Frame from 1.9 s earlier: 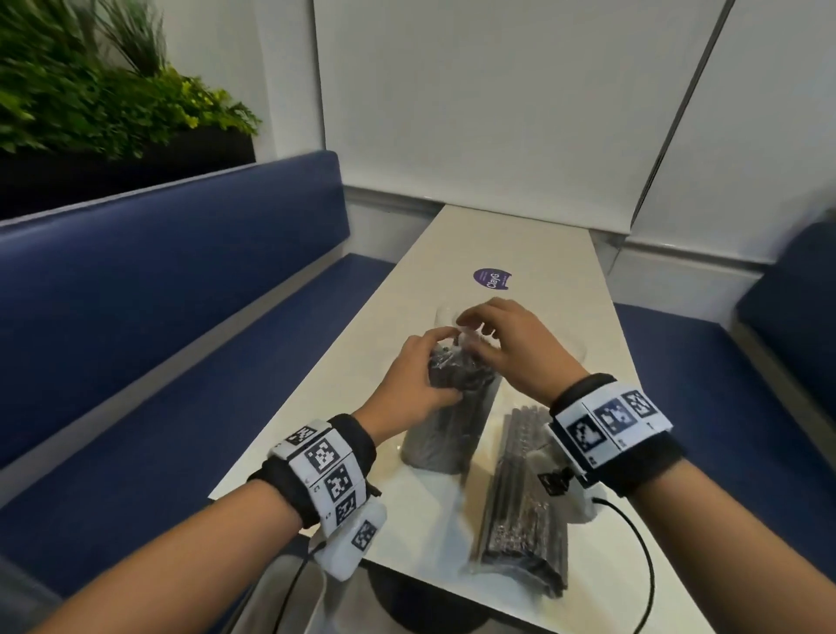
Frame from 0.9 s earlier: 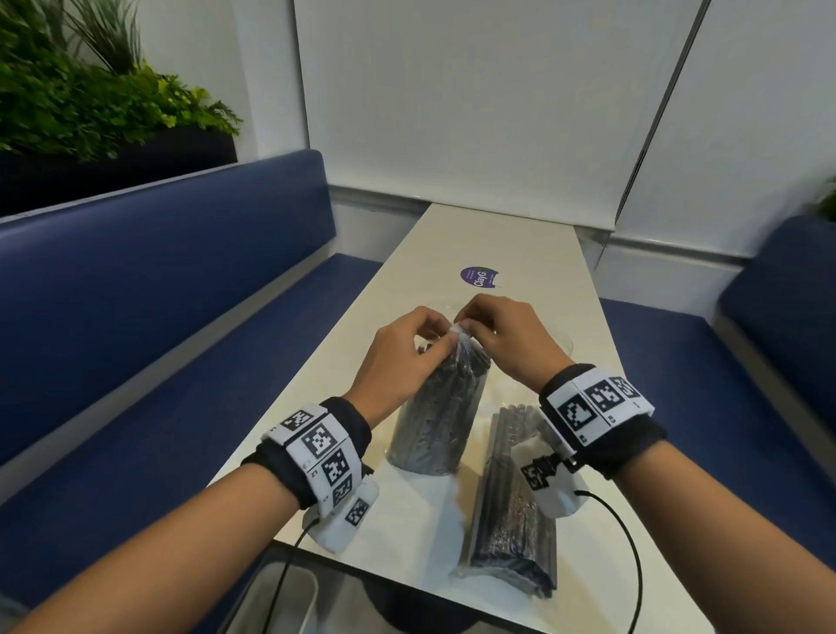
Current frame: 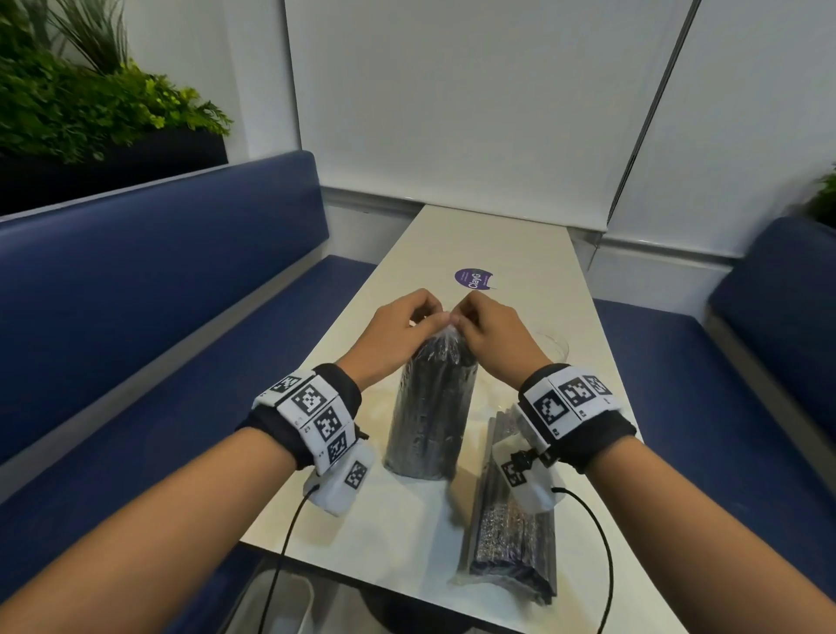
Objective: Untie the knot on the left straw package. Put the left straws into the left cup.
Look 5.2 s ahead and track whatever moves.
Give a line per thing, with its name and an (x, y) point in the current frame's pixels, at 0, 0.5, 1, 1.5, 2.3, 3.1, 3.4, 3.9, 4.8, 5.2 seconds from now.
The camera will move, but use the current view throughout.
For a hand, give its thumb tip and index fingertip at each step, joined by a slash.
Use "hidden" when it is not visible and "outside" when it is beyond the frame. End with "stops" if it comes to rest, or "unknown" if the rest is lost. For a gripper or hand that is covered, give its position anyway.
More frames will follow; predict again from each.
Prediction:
bundle of thin black straws: (431, 408) (433, 407) (435, 407) (439, 400) (428, 397) (426, 396) (421, 397) (422, 396) (458, 294) (450, 244)
clear plastic bag of the thin straws: (432, 401) (435, 401) (437, 402) (440, 394) (431, 371) (426, 380) (419, 387) (419, 392) (456, 286) (448, 234)
left hand: (446, 309)/(440, 318) (458, 316)/(449, 318) (462, 316)/(461, 314) (453, 307)/(455, 307) (437, 245)/(446, 241) (445, 415)/(426, 362) (443, 384)/(427, 340) (434, 397)/(418, 350) (434, 327)/(444, 261) (454, 262)/(444, 243)
right hand: (454, 312)/(456, 314) (461, 319)/(467, 324) (466, 318)/(474, 327) (468, 317)/(474, 322) (423, 359)/(431, 338) (402, 416)/(435, 360) (400, 413)/(423, 356) (411, 419)/(425, 361) (478, 254)/(470, 275) (486, 228)/(469, 248)

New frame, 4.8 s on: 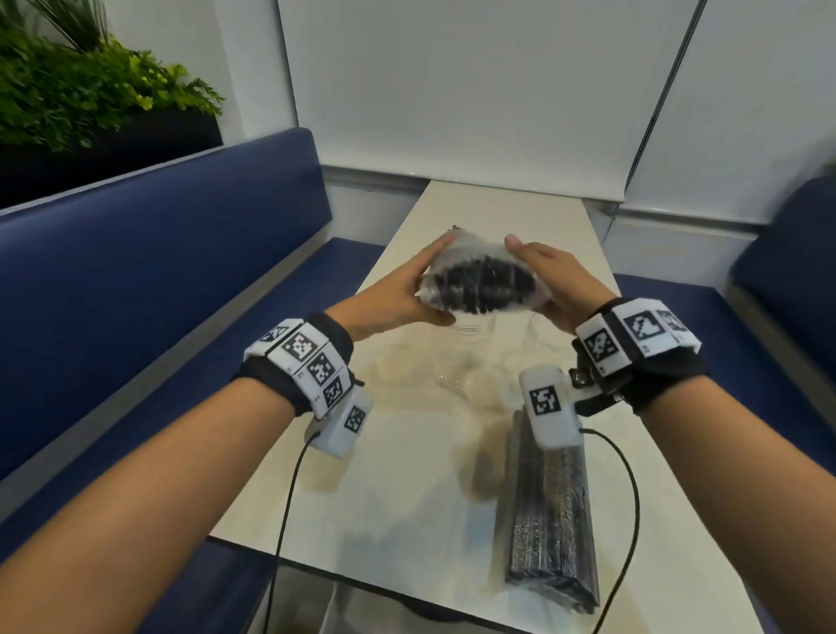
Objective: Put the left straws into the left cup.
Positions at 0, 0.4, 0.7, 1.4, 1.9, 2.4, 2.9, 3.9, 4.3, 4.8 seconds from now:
bundle of thin black straws: (481, 282) (470, 226) (469, 241) (466, 299) (468, 318) (468, 318) (468, 318) (463, 297) (473, 271) (494, 298)
clear plastic bag of the thin straws: (481, 275) (474, 213) (475, 226) (476, 223) (467, 169) (455, 289) (448, 408) (489, 474) stops
left hand: (457, 320)/(464, 246) (476, 247)/(463, 225) (474, 256)/(460, 233) (463, 185)/(470, 191) (426, 144)/(397, 92) (414, 265)/(447, 295) (405, 390)/(415, 369) (475, 330)/(450, 271) (490, 284)/(464, 243) (473, 310)/(398, 231)
right hand: (504, 238)/(494, 260) (511, 207)/(492, 231) (505, 228)/(482, 249) (488, 228)/(515, 200) (491, 192)/(496, 183) (446, 239)/(457, 217) (471, 413)/(458, 387) (441, 306)/(488, 265) (453, 268)/(484, 250) (496, 268)/(547, 244)

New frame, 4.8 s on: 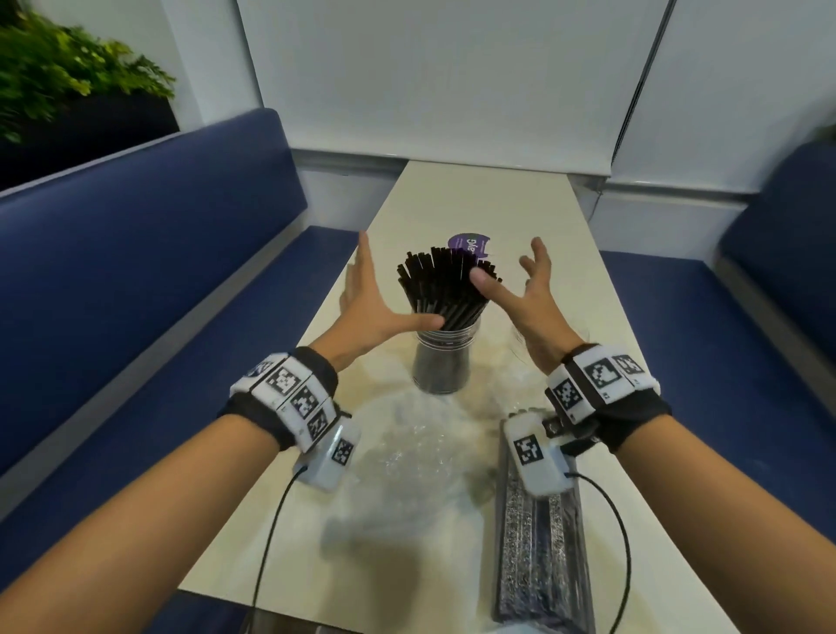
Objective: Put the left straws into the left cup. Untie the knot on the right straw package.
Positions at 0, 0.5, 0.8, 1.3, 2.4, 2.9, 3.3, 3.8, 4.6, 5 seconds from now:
bundle of thick black straws: (541, 526) (533, 512) (537, 451) (520, 452) (517, 456) (515, 453) (516, 452) (516, 453) (523, 458) (510, 447)
clear plastic bag of the thick straws: (541, 528) (533, 515) (538, 439) (521, 438) (516, 446) (515, 440) (515, 438) (517, 439) (527, 429) (510, 422)
left hand: (448, 318)/(361, 230) (484, 479)/(503, 460) (505, 380)/(511, 351) (525, 352)/(526, 328) (526, 354)/(512, 338) (522, 350)/(512, 330) (508, 322)/(493, 325) (543, 293)/(543, 263) (529, 363)/(525, 365) (499, 354)/(502, 344)
right hand: (471, 272)/(529, 238) (511, 448)/(558, 421) (521, 411)/(573, 343) (541, 377)/(548, 355) (530, 336)/(530, 346) (538, 325)/(533, 327) (543, 335)/(537, 333) (524, 348)/(540, 350) (558, 296)/(587, 302) (547, 382)/(577, 293)

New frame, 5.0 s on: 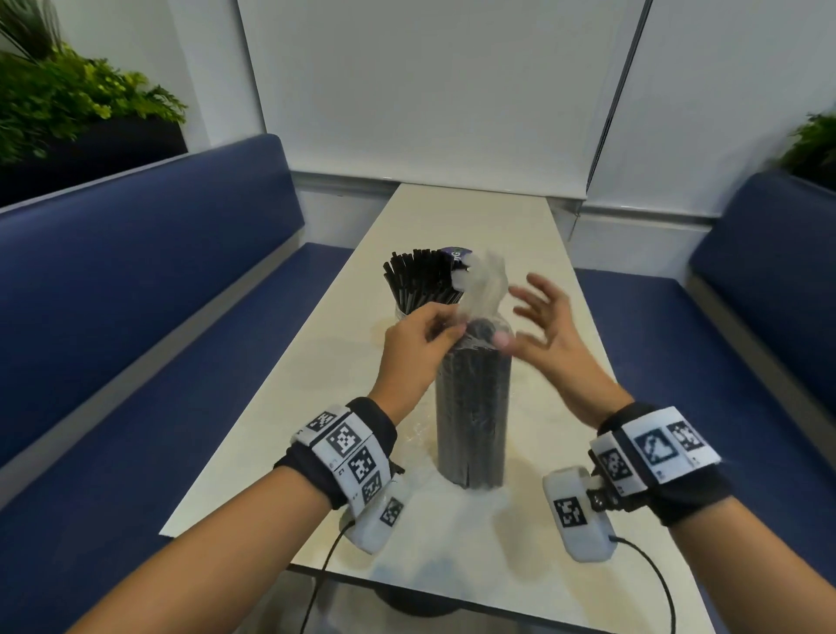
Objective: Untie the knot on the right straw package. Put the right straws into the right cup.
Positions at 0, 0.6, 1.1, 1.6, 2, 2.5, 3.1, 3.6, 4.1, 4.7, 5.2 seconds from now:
bundle of thick black straws: (473, 405) (476, 410) (474, 413) (477, 412) (483, 409) (481, 412) (505, 384) (538, 268) (542, 257) (535, 279) (531, 281)
clear plastic bag of the thick straws: (474, 386) (476, 403) (475, 405) (477, 404) (483, 401) (481, 417) (502, 407) (542, 259) (548, 243) (538, 266) (533, 269)
left hand: (463, 326)/(466, 318) (498, 446)/(466, 376) (499, 420)/(468, 357) (506, 409)/(470, 352) (510, 390)/(456, 306) (513, 425)/(462, 338) (497, 365)/(478, 322) (549, 305)/(532, 250) (551, 261)/(524, 218) (548, 273)/(513, 236) (539, 230)/(514, 237)
right hand: (495, 338)/(524, 275) (469, 460)/(485, 394) (475, 438)/(488, 373) (466, 441)/(487, 376) (477, 412)/(513, 326) (472, 428)/(510, 353) (497, 400)/(537, 344) (583, 234)/(546, 291) (583, 225)/(548, 285) (581, 241)/(548, 274) (559, 235)/(546, 245)

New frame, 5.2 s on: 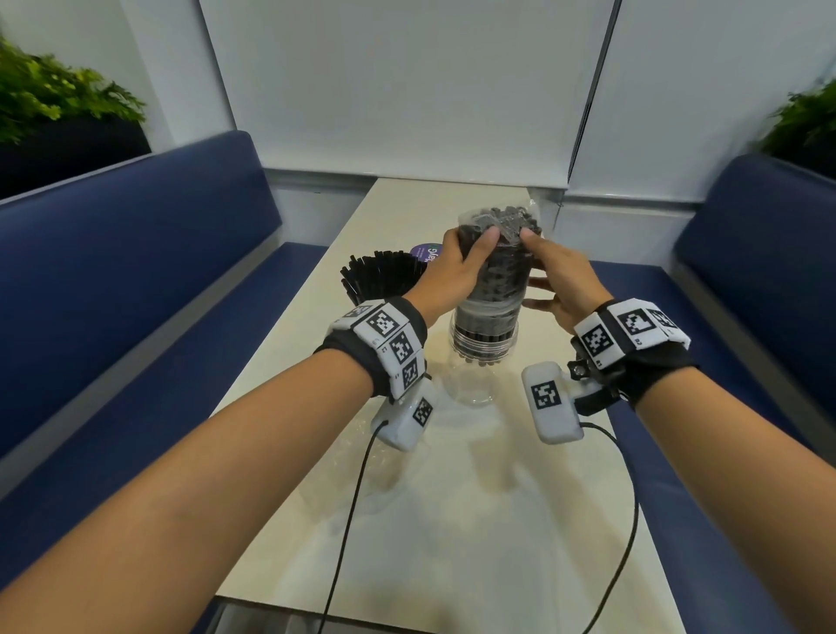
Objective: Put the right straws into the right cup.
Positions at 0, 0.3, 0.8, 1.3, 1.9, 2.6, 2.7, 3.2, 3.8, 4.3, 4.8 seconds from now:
bundle of thick black straws: (494, 284) (488, 294) (480, 309) (479, 322) (486, 331) (478, 342) (478, 339) (478, 348) (484, 337) stops
clear plastic bag of the thick straws: (495, 271) (490, 281) (483, 286) (484, 288) (493, 283) (479, 280) (481, 276) (484, 281) (487, 255) (494, 261) (488, 257)
left hand: (497, 229)/(475, 236) (486, 237)/(486, 234) (473, 227)/(467, 260) (481, 229)/(484, 251) (489, 218)/(494, 230) (466, 201)/(483, 219) (472, 195)/(489, 215) (492, 261)/(487, 271) (483, 208)/(492, 214) (514, 262)/(492, 242) (488, 256)/(485, 255)
right hand: (520, 233)/(509, 244) (520, 245)/(516, 234) (479, 255)/(486, 229) (494, 249)/(505, 248) (492, 252)/(494, 250) (447, 288)/(475, 272) (467, 280)/(474, 269) (468, 273)/(511, 240) (497, 257)/(490, 246) (521, 255)/(508, 259) (492, 247)/(501, 213)

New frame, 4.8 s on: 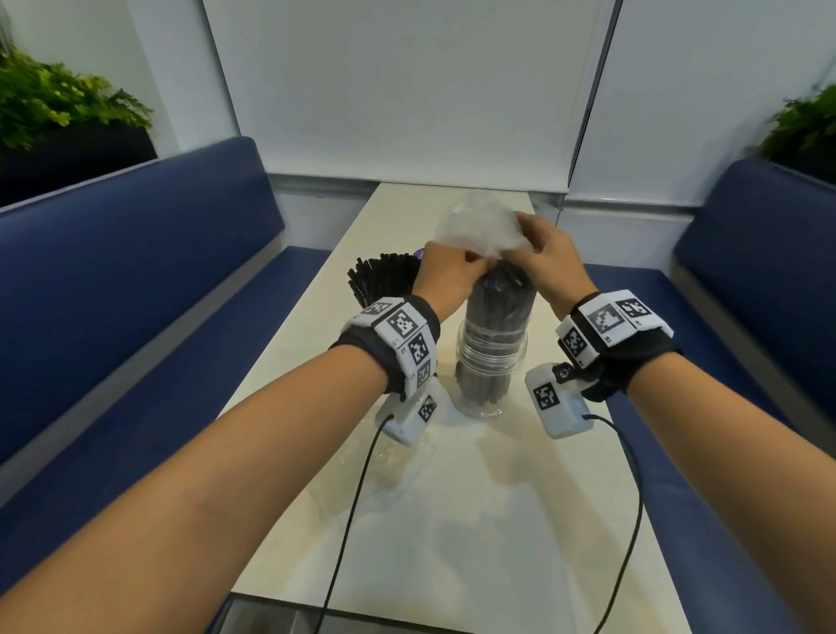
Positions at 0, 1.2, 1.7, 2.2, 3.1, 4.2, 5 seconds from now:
bundle of thick black straws: (494, 332) (488, 343) (486, 340) (486, 340) (486, 340) (490, 340) (499, 307)
clear plastic bag of the thick straws: (492, 259) (490, 247) (472, 226) (456, 201) (348, 401) hidden hidden
right hand: (497, 248)/(505, 216) (485, 260)/(497, 237) (505, 235)/(501, 234) (501, 199)/(500, 193) (350, 397)/(334, 382) (480, 337)/(551, 282) (484, 305)/(514, 256)

